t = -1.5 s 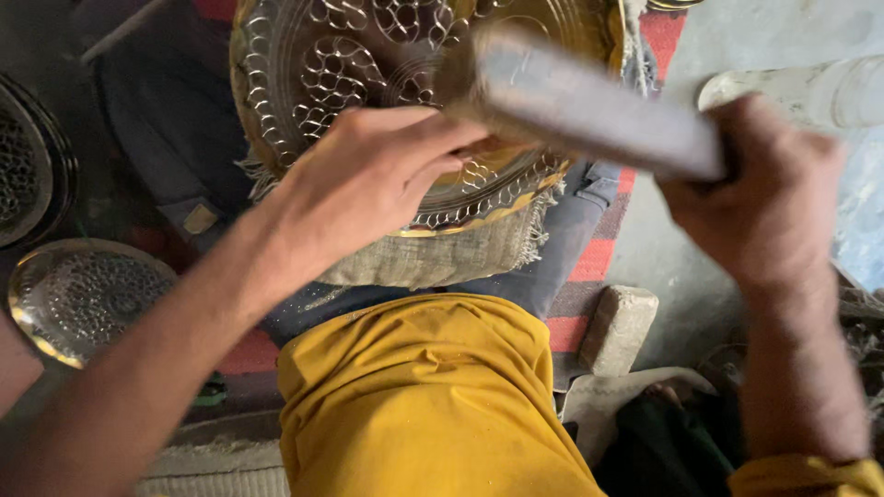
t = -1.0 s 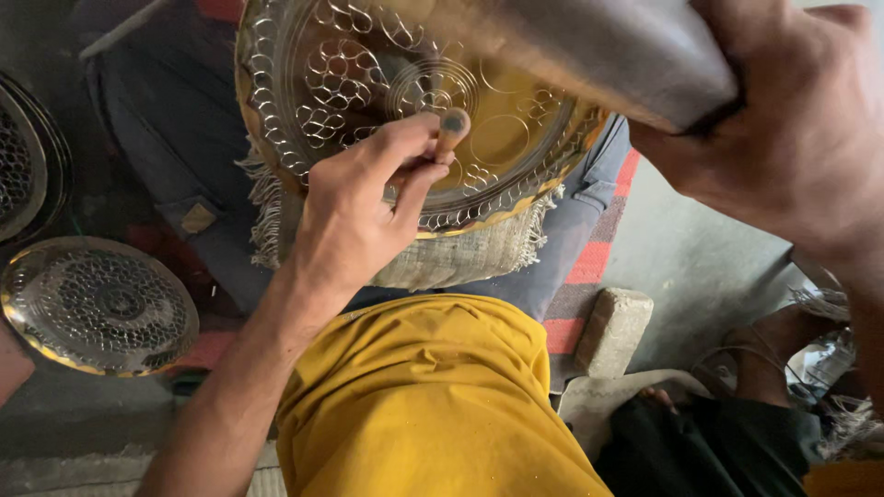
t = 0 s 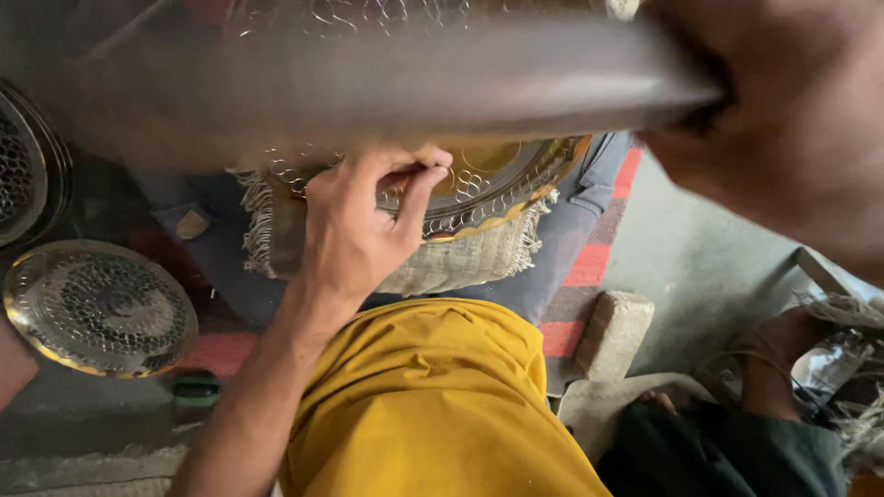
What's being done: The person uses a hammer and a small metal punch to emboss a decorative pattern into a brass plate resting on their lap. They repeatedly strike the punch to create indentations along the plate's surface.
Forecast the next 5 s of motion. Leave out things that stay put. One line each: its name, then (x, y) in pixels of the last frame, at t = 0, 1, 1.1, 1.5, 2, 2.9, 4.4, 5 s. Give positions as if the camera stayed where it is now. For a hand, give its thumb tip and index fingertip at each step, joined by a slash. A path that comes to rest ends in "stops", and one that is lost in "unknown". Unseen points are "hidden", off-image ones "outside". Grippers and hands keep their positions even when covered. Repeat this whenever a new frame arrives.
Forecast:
wooden bar mallet: (407, 83) (663, 245) (618, 241) (574, 252) (674, 232) (714, 182) (583, 65) (659, 85)
small wooden-handled metal punch: (425, 156) (524, 212) (525, 227) (510, 240) (508, 226) (499, 206) (408, 166) (476, 168)
left hand: (440, 170)/(428, 151) (457, 180)/(521, 184) (454, 187)/(512, 200) (454, 205)/(514, 228) (450, 205)/(520, 210) (421, 179)/(505, 182) (411, 186)/(406, 145) (443, 194)/(466, 153)
right hand: (611, 89)/(625, 57) (574, 246)/(593, 256) (562, 257)/(572, 263) (547, 268)/(547, 293) (558, 258)/(558, 265) (570, 246)/(595, 255) (613, 141)/(631, 81) (621, 164)/(668, 148)

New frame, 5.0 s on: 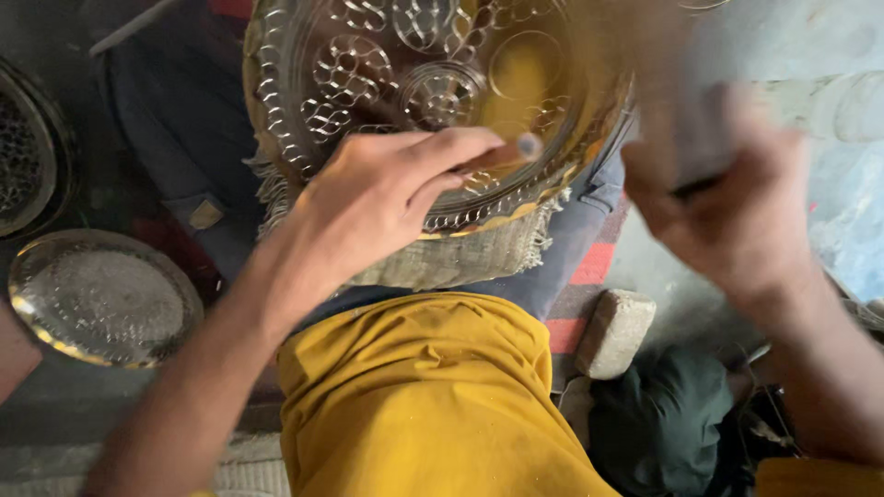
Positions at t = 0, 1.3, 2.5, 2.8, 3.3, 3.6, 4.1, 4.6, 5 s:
wooden bar mallet: (677, 76) (766, 112) (433, 72) (352, 104) (440, 125) (482, 19) (591, 138) (663, 293) (737, 316)
small wooden-handled metal punch: (497, 156) (430, 125) (403, 158) (411, 169) (437, 152) (454, 141) (529, 185) (526, 235) (545, 179)
left hand: (464, 182)/(489, 141) (442, 157)/(439, 89) (431, 174)/(405, 155) (437, 174)/(409, 161) (443, 166)/(414, 152) (454, 167)/(448, 130) (468, 168)/(535, 161) (483, 191)/(520, 213) (473, 156)/(553, 160)
right hand: (637, 153)/(684, 137) (627, 202)/(624, 204) (643, 95)/(659, 44) (589, 107)/(580, 34) (600, 98)/(619, 30) (643, 79)/(694, 50) (619, 189)/(656, 198) (558, 257)/(562, 280) (595, 252)/(613, 262)

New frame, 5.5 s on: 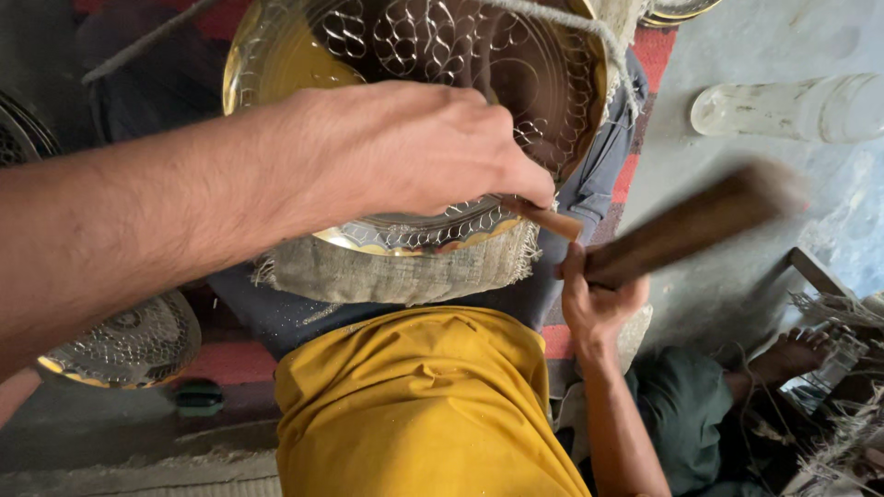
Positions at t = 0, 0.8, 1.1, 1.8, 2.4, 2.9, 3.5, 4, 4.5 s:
wooden bar mallet: (691, 224) (761, 151) (566, 129) (455, 63) hidden hidden (844, 88) (495, 106) (592, 75)
small wooden-handled metal punch: (541, 217) (521, 184) (488, 174) (424, 168) (350, 119) (427, 109) (479, 144) (421, 157) (474, 155)
left hand: (477, 169)/(537, 189) (443, 169)/(515, 164) (442, 178)/(492, 150) (422, 194)/(415, 152) (395, 155)/(357, 108) (431, 156)/(427, 92) (444, 174)/(482, 123) (426, 169)/(417, 123) (447, 178)/(470, 143)
right hand: (577, 248)/(590, 256) (611, 224)/(628, 230) (631, 192)/(677, 193) (649, 123)/(673, 102) outside outside (686, 166)/(712, 164) (641, 133)/(678, 69) (640, 164)/(679, 159)

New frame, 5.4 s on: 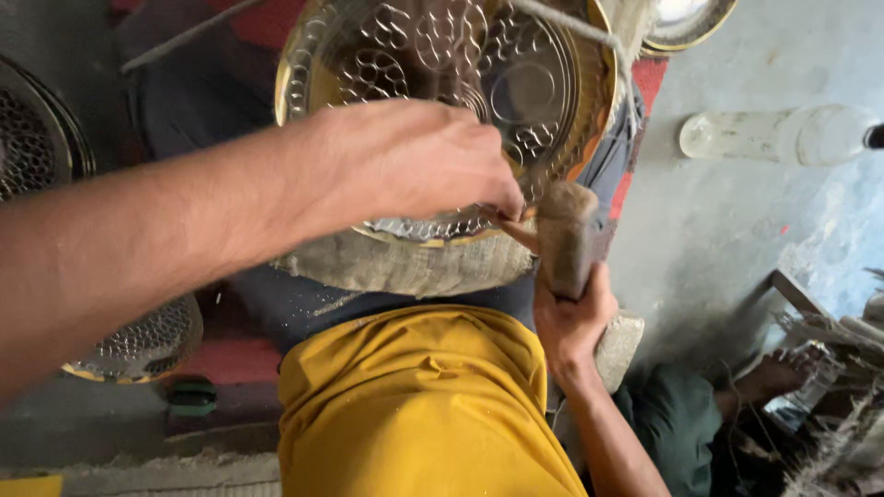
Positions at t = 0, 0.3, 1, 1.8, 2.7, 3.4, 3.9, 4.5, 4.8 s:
wooden bar mallet: (568, 237) (722, 176) (483, 90) (515, 110) (644, 232) (697, 84) (457, 63) (375, 107) (396, 35)
small wooden-handled metal punch: (515, 231) (489, 125) (420, 149) (471, 154) (532, 201) (483, 150) (415, 143) (381, 162) (414, 143)
left hand: (459, 182)/(509, 200) (456, 147)/(503, 118) (430, 162)/(420, 123) (448, 179)/(467, 136) (458, 175)/(523, 183) (438, 171)/(482, 128) (425, 171)/(418, 132) (416, 173)/(381, 155) (425, 170)/(408, 130)
right hand: (547, 257)/(568, 274) (581, 238)/(590, 240) (619, 92)/(660, 56) (628, 134)/(671, 119) (542, 265)/(562, 270) (643, 168)/(669, 157) (625, 105)/(663, 59) (557, 97)/(541, 28) (585, 86)/(585, 11)

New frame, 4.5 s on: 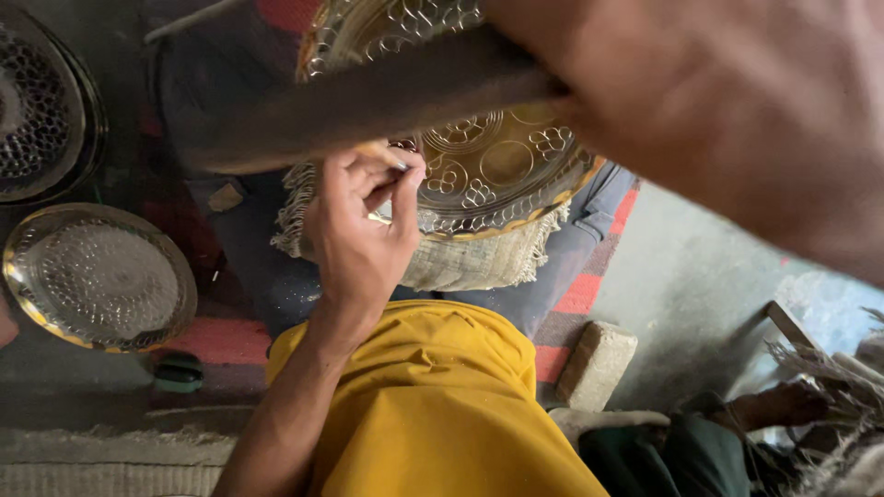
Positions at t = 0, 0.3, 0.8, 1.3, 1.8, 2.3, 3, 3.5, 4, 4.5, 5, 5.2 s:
wooden bar mallet: (380, 99) (405, 33) (538, 142) (631, 270) (555, 264) (630, 273) (583, 265) (617, 243) (635, 109) (572, 100) (585, 224) (580, 282)
small wooden-handled metal punch: (384, 155) (416, 138) (477, 170) (506, 222) (498, 243) (503, 235) (500, 225) (533, 196) (413, 161) (447, 163) (499, 213) (503, 237)
left hand: (417, 167)/(384, 147) (425, 165)/(411, 125) (444, 183)/(484, 147) (434, 186)/(509, 199) (443, 205)/(508, 225) (441, 208)/(514, 225) (438, 201)/(505, 210) (462, 182)/(524, 188) (424, 189)/(414, 149) (435, 196)/(440, 155) (437, 205)/(506, 196) (436, 202)/(512, 215)
right hand: (554, 103)/(541, 36) (580, 94)/(583, 24) (612, 195)/(637, 182) (537, 291)/(567, 295) (499, 303)/(530, 302) (536, 297)/(555, 302) (529, 296)/(552, 298) (526, 292)/(534, 302) (621, 186)/(652, 147) (618, 166)/(645, 143) (564, 268)/(595, 267) (532, 300)/(544, 306)

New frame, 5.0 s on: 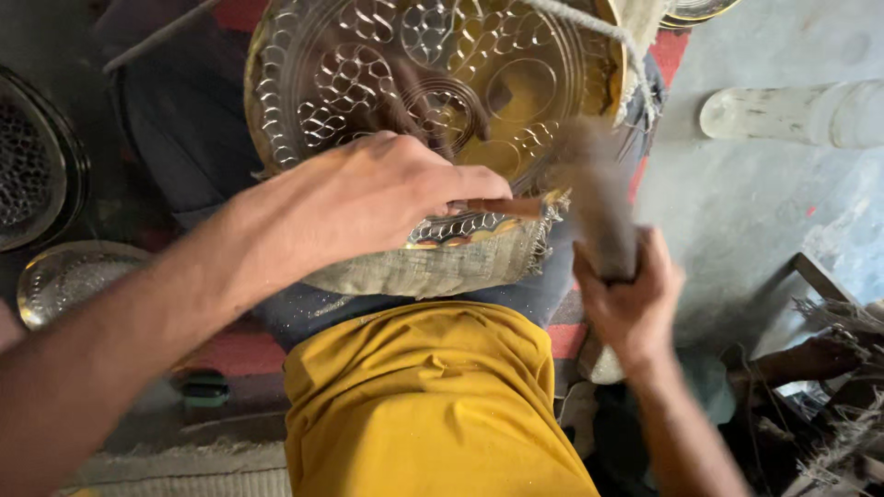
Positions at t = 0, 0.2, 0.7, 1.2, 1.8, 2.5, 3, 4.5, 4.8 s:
wooden bar mallet: (597, 200) (596, 260) (692, 301) (575, 251) (561, 152) (453, 44) (441, 56) (571, 248) (756, 176)
small wooden-handled metal punch: (500, 206) (506, 232) (520, 219) (513, 235) (487, 181) (381, 181) (444, 158) (506, 242) (508, 164)
left hand: (431, 205)/(506, 186) (430, 202)/(515, 207) (438, 197)/(527, 199) (443, 203)/(520, 218) (434, 188)/(478, 159) (416, 190)/(379, 166) (437, 191)/(437, 145) (452, 203)/(516, 220) (462, 182)/(507, 151)
right hand: (578, 250)/(612, 246) (546, 284)/(560, 289) (563, 290)/(575, 294) (558, 279)/(575, 286) (612, 219)/(638, 213) (593, 106)/(589, 40) (599, 135)/(627, 102) (538, 287)/(570, 276) (605, 249)/(609, 253)

